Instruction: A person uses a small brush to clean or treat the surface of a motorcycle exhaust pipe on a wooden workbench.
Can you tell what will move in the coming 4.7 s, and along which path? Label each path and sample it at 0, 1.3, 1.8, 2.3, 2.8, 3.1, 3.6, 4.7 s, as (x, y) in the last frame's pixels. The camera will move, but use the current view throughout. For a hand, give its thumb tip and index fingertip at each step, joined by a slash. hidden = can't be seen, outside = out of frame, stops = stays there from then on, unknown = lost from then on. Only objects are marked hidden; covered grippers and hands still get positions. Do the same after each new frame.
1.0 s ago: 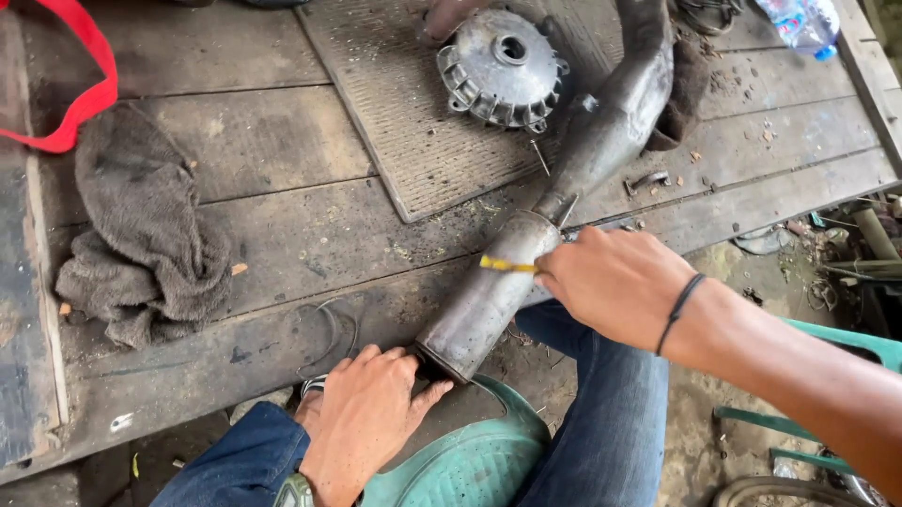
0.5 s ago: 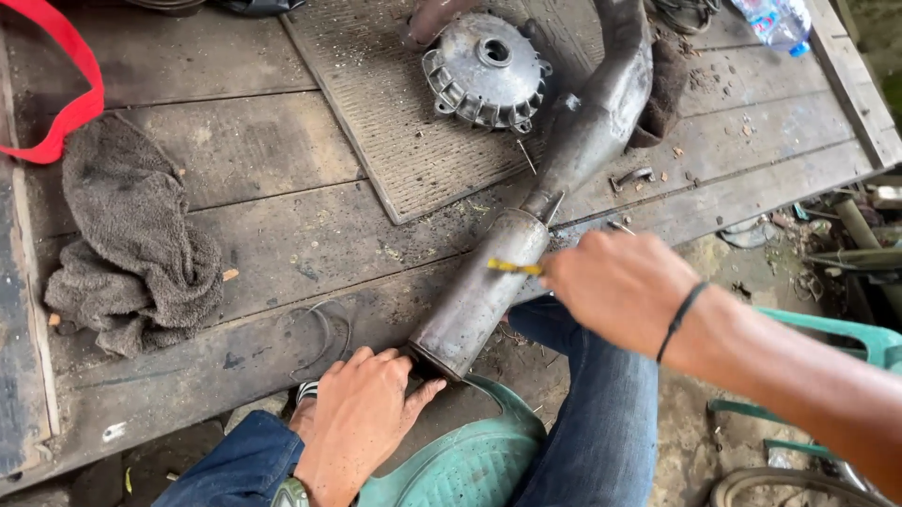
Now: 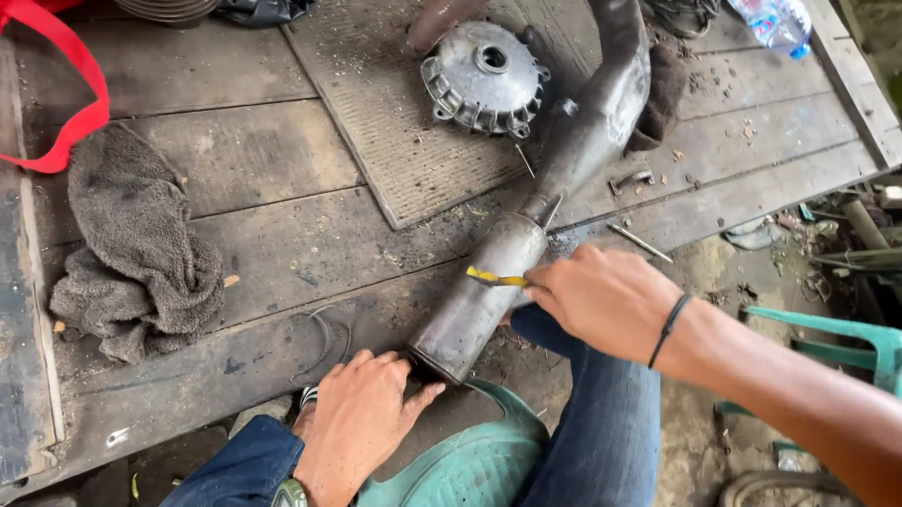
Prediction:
small yellow-handled brush: (503, 279) (533, 220) (521, 225) (508, 227) (509, 226) (499, 228) (502, 240) (476, 266)
left hand: (443, 388)/(403, 392) (443, 387)/(399, 392) (476, 382)/(404, 339) (473, 375)/(410, 345) stops
right hand: (532, 288)/(556, 297) (551, 224)/(596, 236) (542, 230)/(569, 236) (533, 232)/(563, 249) (536, 239)/(550, 235) (548, 230)/(536, 232) (528, 248)/(540, 250) (506, 272)/(517, 278)

